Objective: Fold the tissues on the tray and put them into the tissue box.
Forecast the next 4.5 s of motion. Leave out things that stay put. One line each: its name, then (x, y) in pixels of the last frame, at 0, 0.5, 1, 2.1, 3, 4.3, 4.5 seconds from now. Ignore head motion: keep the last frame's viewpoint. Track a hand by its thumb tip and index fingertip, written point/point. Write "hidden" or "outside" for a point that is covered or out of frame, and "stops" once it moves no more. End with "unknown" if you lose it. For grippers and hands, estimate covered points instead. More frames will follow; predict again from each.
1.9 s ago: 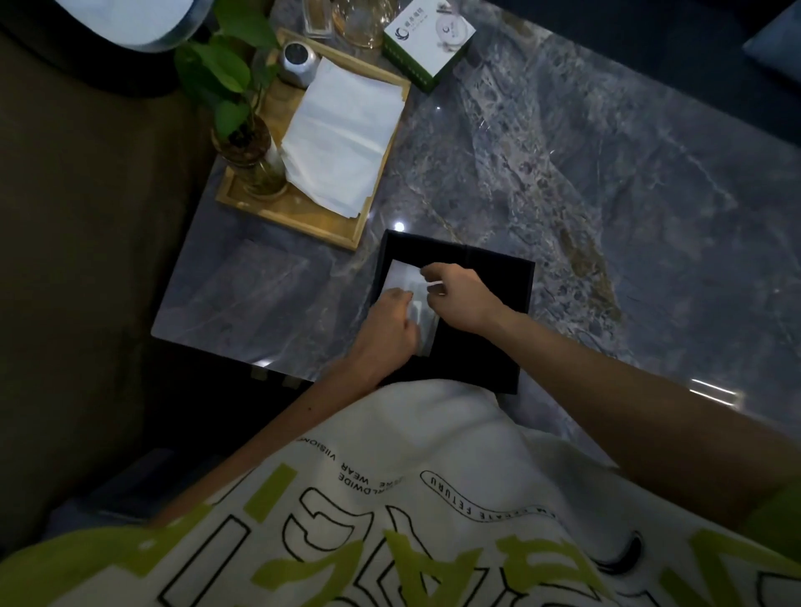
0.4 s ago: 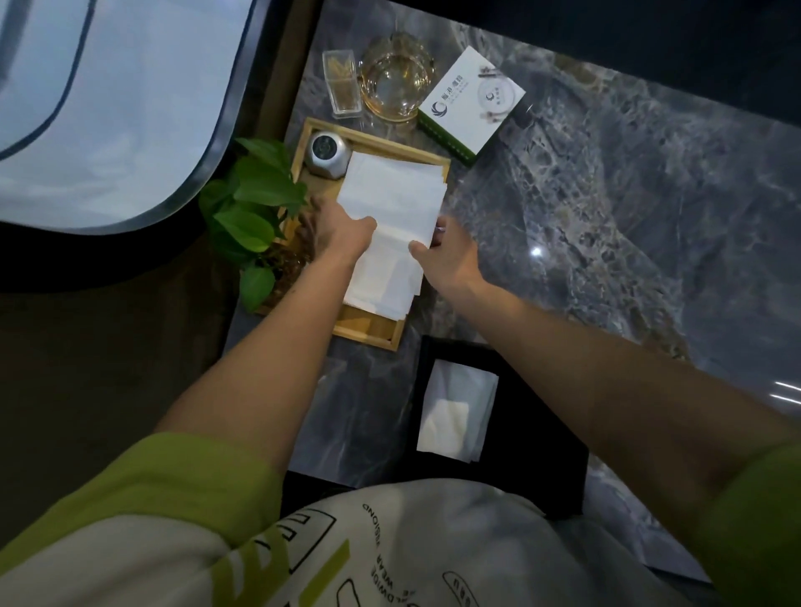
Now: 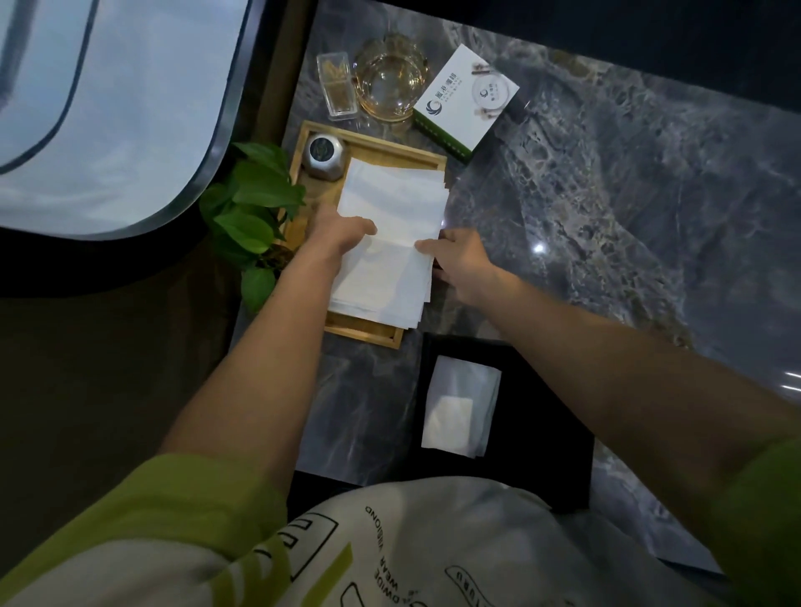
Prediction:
stack of white tissues: (389, 243) (394, 258) (431, 281) (551, 427) (606, 498) (536, 486) (531, 482)
left hand: (373, 225)/(340, 208) (372, 245)/(348, 229) (401, 242)/(386, 239) (498, 396)/(491, 340) (542, 445)/(529, 393) (459, 428)/(469, 428) (464, 426)/(471, 396)
right hand: (418, 244)/(423, 243) (415, 253)/(421, 250) (457, 255)/(447, 244) (585, 402)/(585, 344) (633, 443)/(620, 408) (570, 435)/(558, 389) (572, 439)/(564, 391)

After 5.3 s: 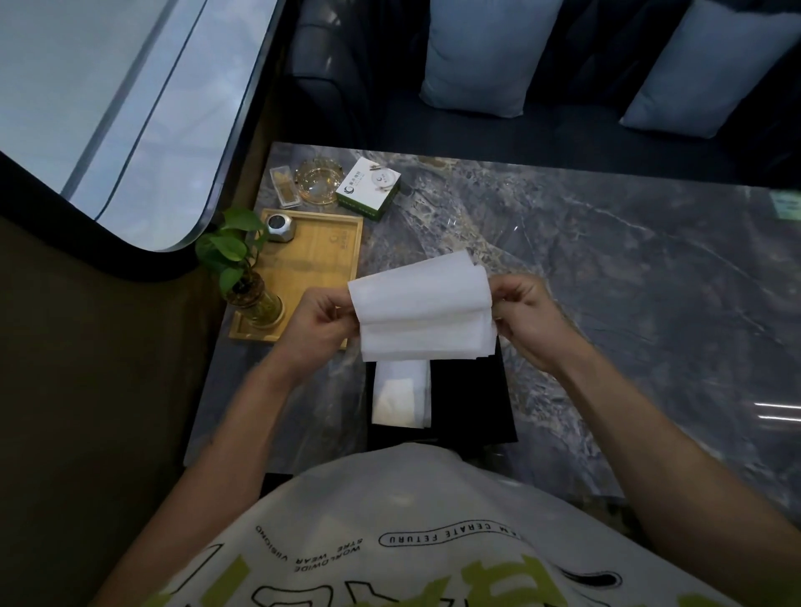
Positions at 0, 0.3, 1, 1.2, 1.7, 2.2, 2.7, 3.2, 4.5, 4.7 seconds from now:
stack of white tissues: (423, 309) (435, 318) (436, 329) (435, 338) (428, 349) (436, 342) (418, 359) (414, 363) (413, 367) (406, 369)
left hand: (362, 323)/(384, 295) (346, 323)/(394, 310) (355, 328)/(391, 329) (379, 312)/(393, 293) (408, 335)/(410, 336) (406, 338)/(408, 332) (387, 364)/(380, 353) (386, 372)/(396, 364) (391, 395)/(397, 371) (370, 378)/(371, 344)
right hand: (480, 317)/(467, 307) (497, 310)/(479, 307) (464, 307)/(468, 267) (460, 315)/(461, 262) (445, 333)/(441, 297) (435, 349)/(427, 325) (424, 362)/(429, 341) (423, 372)/(424, 351) (426, 375)/(417, 349) (462, 360)/(460, 335)

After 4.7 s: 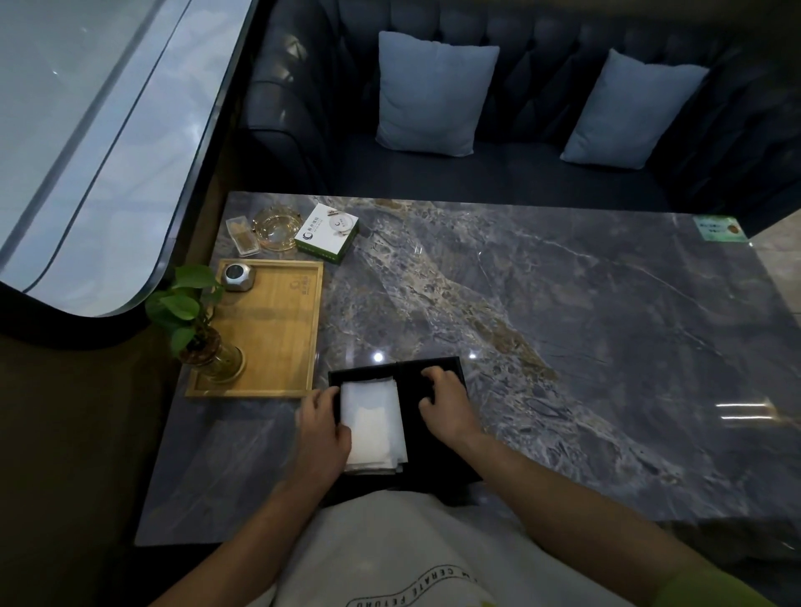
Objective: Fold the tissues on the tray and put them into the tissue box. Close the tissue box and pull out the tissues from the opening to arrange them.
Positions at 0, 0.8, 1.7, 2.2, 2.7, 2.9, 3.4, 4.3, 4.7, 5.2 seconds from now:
black tissue box: (405, 429) (411, 422) (367, 434) (363, 431) (362, 431) (361, 433) (364, 393) (373, 396) (373, 389) (371, 405)
white tissue: hidden hidden hidden hidden hidden hidden hidden hidden (374, 370) (375, 401)
left hand: (336, 428)/(335, 392) (327, 398)/(354, 403) (317, 396)/(338, 405) (320, 397)/(350, 406) (340, 407)/(358, 409) (346, 403)/(361, 408) (326, 363)/(346, 366) (341, 367)/(362, 370) (349, 404)/(355, 367) (356, 441)/(349, 395)
right hand: (428, 400)/(424, 374) (474, 393)/(464, 398) (391, 410)/(382, 392) (385, 428)/(383, 408) (400, 416)/(405, 391) (389, 419)/(390, 404) (415, 360)/(401, 373) (417, 347)/(411, 366) (415, 396)/(416, 368) (414, 434)/(412, 401)

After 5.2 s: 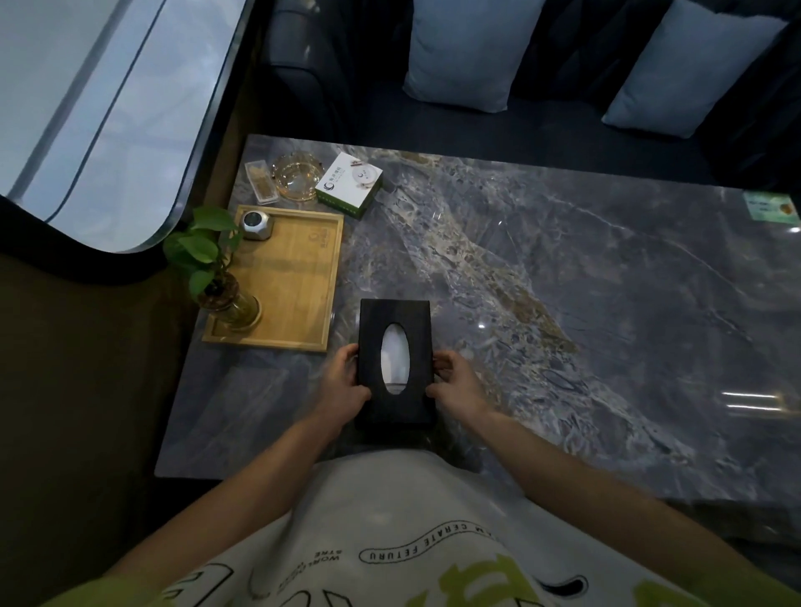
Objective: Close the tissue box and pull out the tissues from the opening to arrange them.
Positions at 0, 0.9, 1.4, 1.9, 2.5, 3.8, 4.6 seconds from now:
left hand: (370, 397)/(364, 352) (370, 391)/(361, 364) (371, 390)/(359, 365) (371, 390)/(358, 366) (386, 388)/(374, 364) (394, 400)/(380, 374) (364, 367)/(364, 366)
right hand: (428, 394)/(428, 363) (390, 362)/(398, 332) (394, 353)/(413, 340) (390, 360)/(395, 359) (386, 358)/(388, 358) (406, 340)/(395, 344) (419, 359)/(413, 363)

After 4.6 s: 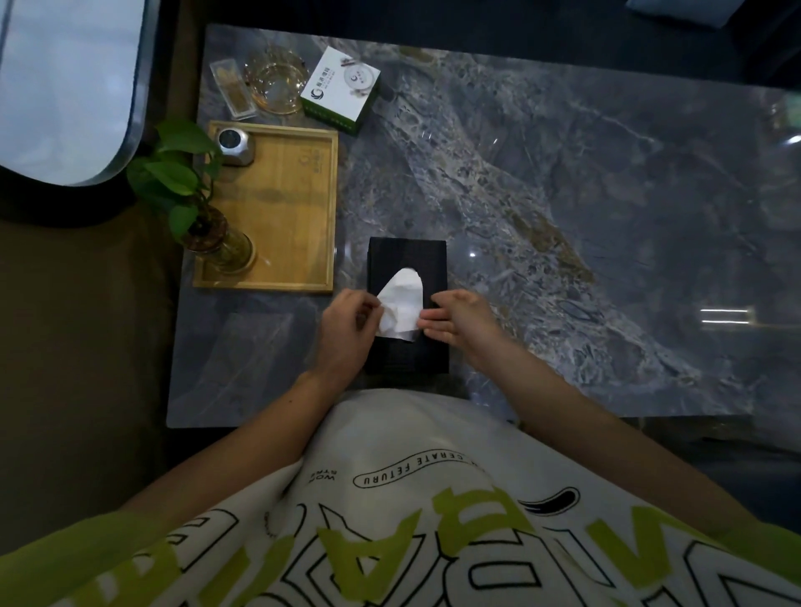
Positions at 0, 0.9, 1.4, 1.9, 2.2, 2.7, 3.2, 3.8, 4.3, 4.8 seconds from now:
black tissue box: (408, 305) (408, 305) (408, 305) (407, 306) (405, 311) (343, 324) (217, 374) (188, 373) (193, 371) (201, 376)
white tissue: (400, 305) (392, 304) (382, 298) (380, 299) (376, 304) (305, 315) (182, 366) (163, 362) (164, 360) (160, 368)
left hand: (379, 309)/(378, 307) (401, 310)/(378, 288) (357, 284)/(358, 307) (348, 291)/(358, 298) (335, 289)/(356, 292) (237, 325)/(283, 314) (98, 395)/(149, 371) (118, 380)/(147, 369) (152, 380)/(167, 381) (210, 405)/(141, 421)
right hand: (436, 297)/(430, 301) (404, 266)/(404, 256) (451, 283)/(449, 274) (438, 294)/(430, 289) (438, 297)/(426, 303) (377, 312)/(366, 316) (262, 351)/(262, 360) (233, 359)/(234, 361) (243, 364)/(242, 359) (297, 345)/(299, 322)

